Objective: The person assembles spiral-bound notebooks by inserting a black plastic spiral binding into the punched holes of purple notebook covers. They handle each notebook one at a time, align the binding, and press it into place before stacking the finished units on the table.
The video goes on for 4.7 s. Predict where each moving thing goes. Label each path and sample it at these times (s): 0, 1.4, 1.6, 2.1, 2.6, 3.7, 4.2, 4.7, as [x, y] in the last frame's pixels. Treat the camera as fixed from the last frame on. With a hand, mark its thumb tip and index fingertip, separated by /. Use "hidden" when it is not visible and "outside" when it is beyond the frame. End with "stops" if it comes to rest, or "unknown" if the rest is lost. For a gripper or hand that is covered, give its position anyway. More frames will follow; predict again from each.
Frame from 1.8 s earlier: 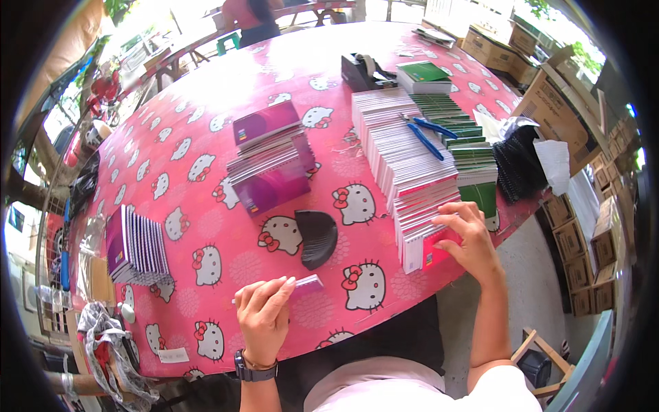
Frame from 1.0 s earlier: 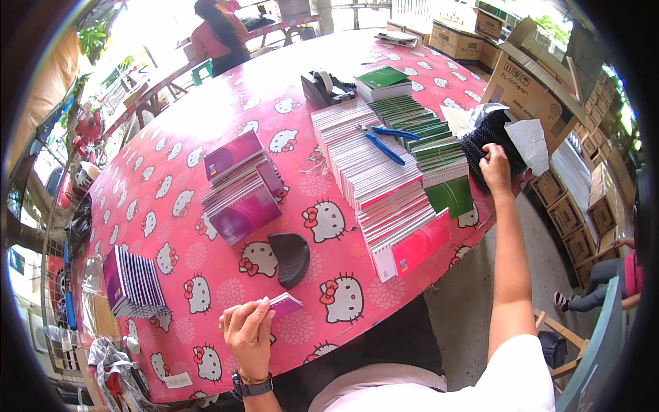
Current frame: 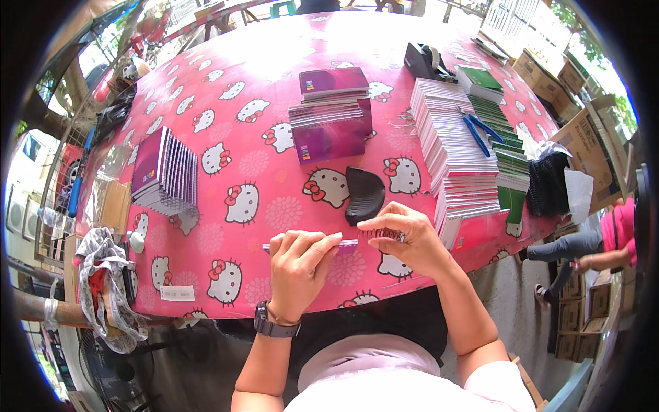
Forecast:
purple notebook: [312, 246] [309, 254] [312, 256] [314, 258] [313, 256] [308, 254] [315, 250] [334, 251]
black spiral coil: [383, 234] [379, 263] [391, 258] [392, 268] [386, 268] [352, 270] [336, 252] [339, 242]
black curved rubber pad: [364, 195] [364, 195] [361, 196] [346, 196] [366, 248] [330, 231] [320, 225] [343, 194]
left hand: [334, 249]/[338, 236] [359, 261]/[350, 246] [358, 263]/[350, 252] [342, 266]/[330, 256] [330, 263]/[321, 247] [280, 249]/[268, 226] [277, 246]/[272, 226] [290, 242]/[292, 224]
right hand: [371, 242]/[361, 224] [364, 254]/[356, 223] [361, 229]/[357, 183] [340, 224]/[349, 190] [378, 257]/[353, 246] [334, 243]/[325, 230] [318, 237]/[310, 227] [341, 229]/[340, 198]

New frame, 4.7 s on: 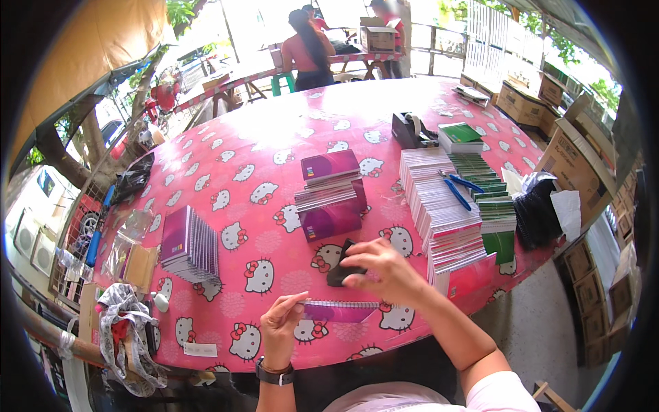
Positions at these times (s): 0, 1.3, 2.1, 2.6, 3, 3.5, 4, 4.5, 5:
purple notebook: [338, 311] [335, 321] [328, 330] [175, 246] [171, 236] [178, 232] stops
purple notebook: [332, 218] [332, 218] [332, 218] [332, 218] [332, 218] [332, 218] [335, 213] [323, 244] [347, 307]
black spiral coil: [342, 304] [331, 302] [321, 308] [160, 231] [180, 234] [186, 232] [192, 230] stops
left hand: [303, 307]/[304, 292] [323, 309]/[320, 302] [325, 307]/[321, 298] [143, 235]/[151, 233] [180, 200]/[177, 194] [204, 231]/[186, 202] [325, 210]/[326, 196] [304, 241]/[312, 226] [328, 306]/[350, 288]
right hand: [345, 294]/[342, 269] [328, 311]/[331, 296] [325, 307]/[327, 300] [360, 271]/[363, 247] [389, 274]/[386, 269] [387, 280]/[383, 273] [379, 286]/[376, 278] [381, 290]/[380, 281] [520, 211]/[521, 208]

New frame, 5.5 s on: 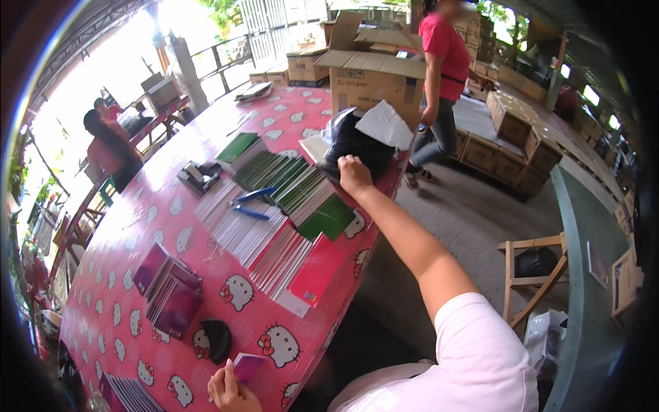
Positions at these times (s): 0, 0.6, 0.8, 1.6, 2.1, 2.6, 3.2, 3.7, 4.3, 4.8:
purple notebook: [245, 369] [246, 373] [239, 378] [238, 387] [237, 386] [244, 390] stops
black spiral coil: hidden [332, 185] [288, 350] [264, 352] [265, 354] [268, 362] [286, 366] [280, 368] [281, 370] [267, 368]
black curved rubber pad: [217, 340] [217, 340] [217, 340] [217, 340] [217, 340] [217, 340] [221, 336] [254, 373] [246, 369] [235, 368]
left hand: [235, 384]/[228, 360] [244, 375]/[234, 363] [249, 374]/[240, 364] [248, 381]/[239, 370] [248, 379]/[240, 372] [267, 379]/[253, 372] [266, 379]/[254, 377] [266, 386]/[253, 386] [264, 385]/[230, 381] [253, 388]/[235, 390]
right hand: [343, 169]/[340, 166] [323, 173]/[316, 153] [283, 336]/[278, 335] [263, 358]/[252, 358] [262, 361]/[252, 358] [266, 366]/[245, 361] [240, 354]/[215, 331] [258, 370]/[252, 366] [249, 366]/[248, 367] [239, 366]/[238, 368]

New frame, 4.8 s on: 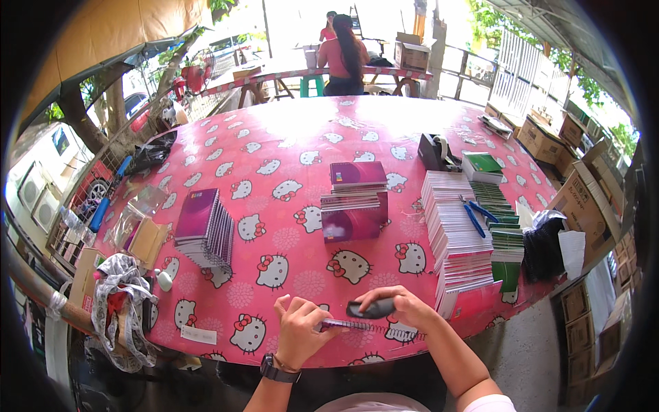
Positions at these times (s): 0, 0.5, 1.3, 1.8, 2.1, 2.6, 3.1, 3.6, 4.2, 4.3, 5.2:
purple notebook: [335, 324] [334, 320] [345, 323] [339, 319] [334, 320] [344, 328] [347, 329] [343, 324] [338, 329] [338, 329] [347, 336]
black spiral coil: [383, 330] [370, 323] [365, 321] [351, 306] [342, 309] [373, 333] [368, 330] [347, 317] [339, 315] [339, 315] [348, 314]
black curved rubber pad: [372, 308] [364, 304] [346, 304] [347, 342] [349, 343] [362, 315] [351, 306] [361, 284] stops
left hand: [344, 330]/[329, 317] [329, 318]/[303, 284] [324, 318]/[319, 309] [322, 313]/[318, 309] [323, 314]/[318, 310] [335, 327]/[321, 315] [337, 328]/[321, 316] [330, 323]/[327, 307] [326, 320]/[326, 311] [325, 321]/[326, 312] [335, 322]/[334, 313]
right hand: [377, 310]/[360, 308] [368, 303]/[351, 302] [353, 298]/[346, 299] [352, 363]/[342, 331] [355, 365]/[343, 331] [372, 313]/[361, 307] [357, 311]/[353, 308] [344, 332]/[344, 303] [342, 323]/[338, 311] stops

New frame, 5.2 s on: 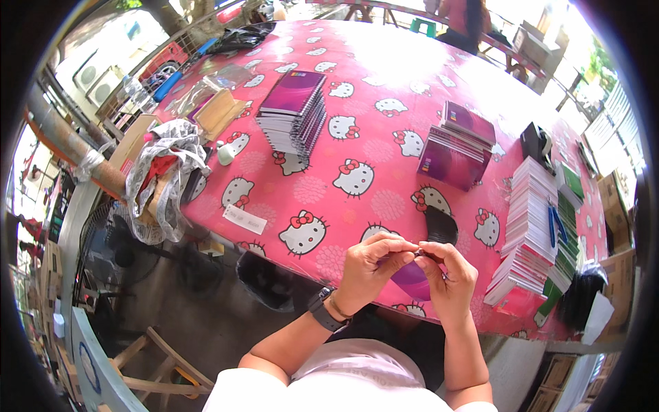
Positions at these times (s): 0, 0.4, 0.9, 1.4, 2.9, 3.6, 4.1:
purple notebook: [411, 276] [410, 285] [417, 260] [297, 90] [291, 87] stops
black spiral coil: [416, 253] [415, 252] [418, 231] [281, 78] [277, 86] hidden hidden
left hand: [408, 255]/[412, 246] [414, 255]/[409, 242] [413, 229]/[410, 218] [260, 89]/[255, 90] [229, 181]/[216, 167] [182, 174]/[172, 157] [223, 191]/[216, 173]
right hand: [413, 260]/[424, 245] [413, 257]/[424, 250] [413, 234]/[421, 226] [455, 232]/[469, 213] [469, 283]/[471, 278] [475, 291]/[478, 287] [465, 296]/[470, 291]

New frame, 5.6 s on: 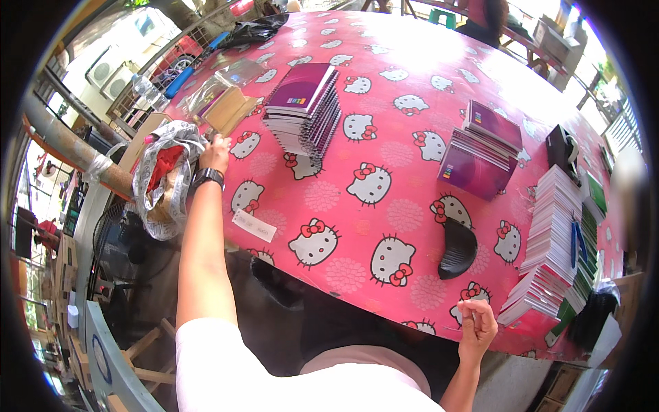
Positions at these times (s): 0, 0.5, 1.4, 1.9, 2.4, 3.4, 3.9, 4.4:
purple notebook: [474, 174] [474, 174] [474, 174] [474, 174] [472, 175] [421, 292] [425, 296] [411, 283]
black spiral coil: hidden hidden hidden hidden hidden hidden [583, 307] [511, 322]
left hand: [227, 146]/[229, 141] [211, 140]/[210, 131] [307, 235]/[286, 198] [419, 206]/[413, 207] [416, 212]/[407, 186] [419, 295]/[431, 292] [425, 296]/[435, 292] [418, 292]/[430, 287]
right hand: [462, 311]/[465, 306] [460, 306]/[461, 300] [458, 311]/[459, 308] [507, 212]/[508, 203] [481, 195]/[488, 188] [584, 307]/[587, 307] [585, 302]/[589, 299] [517, 316]/[526, 299]

